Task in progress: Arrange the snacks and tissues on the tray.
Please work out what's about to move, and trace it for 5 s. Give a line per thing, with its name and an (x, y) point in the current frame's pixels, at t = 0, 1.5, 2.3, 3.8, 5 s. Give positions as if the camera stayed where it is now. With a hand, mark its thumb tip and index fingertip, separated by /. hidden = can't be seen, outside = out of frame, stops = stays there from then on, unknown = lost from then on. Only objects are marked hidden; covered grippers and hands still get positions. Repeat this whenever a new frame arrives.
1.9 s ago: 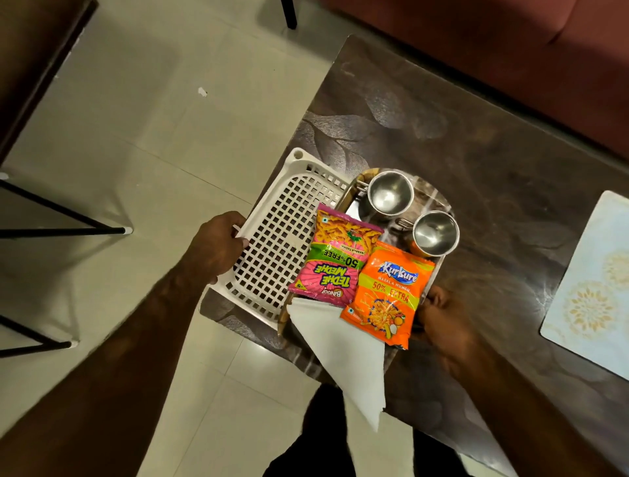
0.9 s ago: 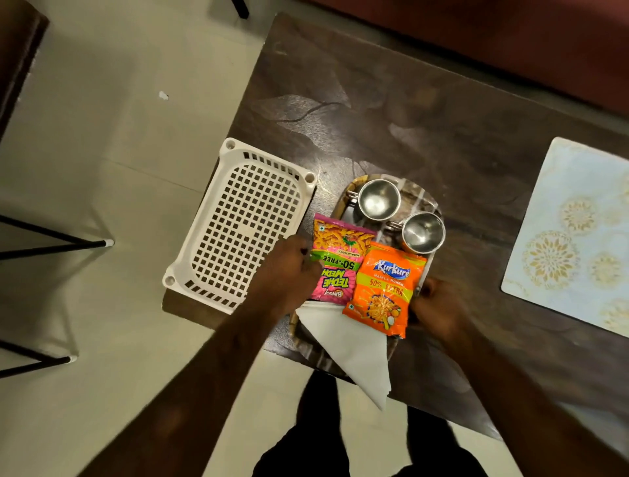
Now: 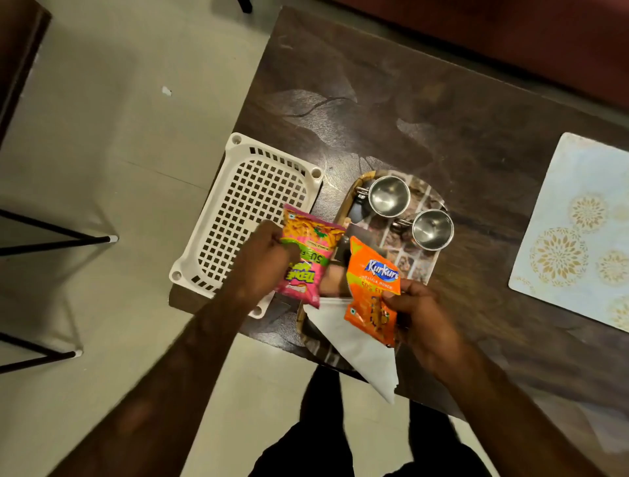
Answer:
pink Tedhe Medhe snack packet: (308, 256) (235, 195) stops
orange Kurkure snack packet: (374, 291) (285, 207) stops
folded white tissues: (362, 344) (352, 340) (234, 282) (244, 265) (244, 265)
steel cup: (431, 230) (431, 230) (431, 230) (431, 224) (430, 215)
left hand: (292, 253)/(285, 242) (345, 342)/(333, 324) (227, 282)/(219, 264) (385, 222)/(390, 174) (387, 222)/(391, 176)
right hand: (380, 297)/(373, 284) (358, 312)/(355, 300) (342, 297)/(333, 295) (419, 244)/(441, 201) (420, 232)/(442, 189)

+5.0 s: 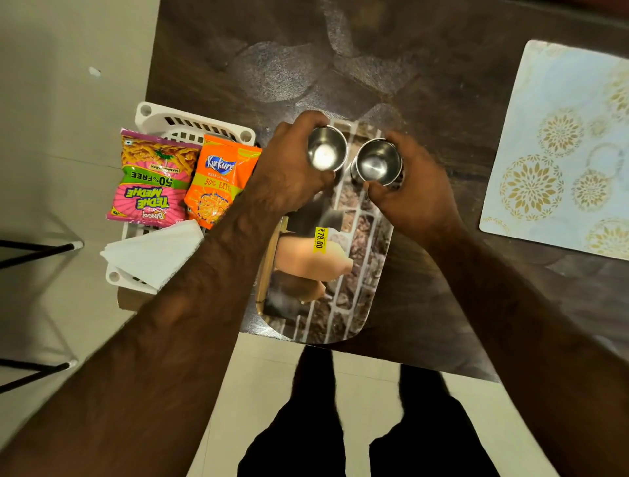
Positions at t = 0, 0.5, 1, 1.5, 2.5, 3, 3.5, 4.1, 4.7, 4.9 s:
pink Tedhe Medhe snack packet: (154, 179) (154, 179) (154, 179) (154, 179) (154, 179) (191, 169) (173, 177) (264, 217) (291, 241) (293, 227)
orange Kurkure snack packet: (219, 183) (219, 183) (240, 177) (236, 189) (322, 269) (366, 238) (363, 240) stops
left hand: (329, 180)/(326, 124) (290, 162)/(272, 113) (237, 192)/(225, 172) (220, 182)/(218, 171) (359, 220)/(360, 215) (182, 165)/(184, 150) (190, 188)/(154, 174) (285, 228)/(257, 198) (312, 244)/(284, 220) (314, 221)/(269, 202)
right hand: (369, 185)/(388, 131) (400, 185)/(428, 145) (319, 250)/(306, 232) (243, 197)/(251, 202) (333, 278)/(328, 269) (378, 249)/(377, 246) (404, 259)/(414, 242) (380, 270)/(383, 246) (346, 291)/(338, 278) (345, 293)/(336, 287)

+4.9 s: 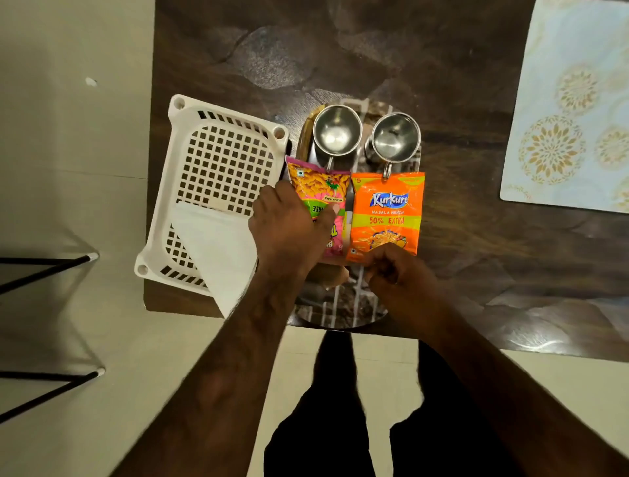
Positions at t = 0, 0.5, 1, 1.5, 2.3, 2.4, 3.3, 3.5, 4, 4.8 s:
pink Tedhe Medhe snack packet: (320, 208) (308, 206) stops
folded white tissues: (221, 248) (219, 249) (214, 245) (287, 262) (320, 276) (320, 273) (326, 293) (350, 320) (346, 309) (340, 292)
left hand: (334, 205)/(286, 190) (219, 245)/(166, 251) (232, 252)/(216, 232) (299, 258)/(302, 244) (306, 254)/(315, 235) (307, 252)/(313, 232) (336, 262)/(347, 249) (365, 289)/(373, 283) (301, 275)/(297, 267) (306, 239)/(288, 210)
right hand: (370, 275)/(362, 269) (356, 288)/(344, 281) (339, 288)/(330, 284) (321, 230)/(298, 225) (348, 256)/(330, 247) (352, 255)/(340, 242) (345, 287)/(345, 259) (357, 309)/(351, 289) (359, 322)/(357, 311) (347, 306)/(349, 316)

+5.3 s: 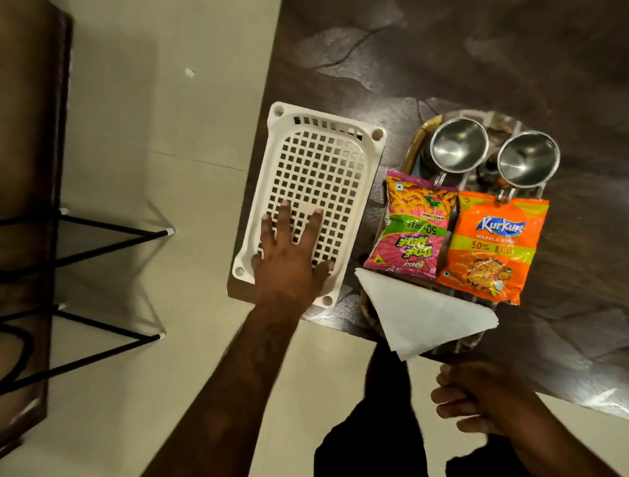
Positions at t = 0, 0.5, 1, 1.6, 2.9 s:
patterned serving tray: (453, 231) (453, 231) (453, 231) (447, 239) outside
folded white tissues: (421, 313) (421, 313) (421, 313) (411, 314) outside
left hand: (332, 261)/(315, 209) (324, 271)/(303, 220) (347, 330)/(337, 318) (403, 345)/(382, 318) outside
right hand: (439, 372)/(437, 390) (443, 377)/(438, 393) (551, 194)/(533, 202) (492, 92)/(477, 122) outside

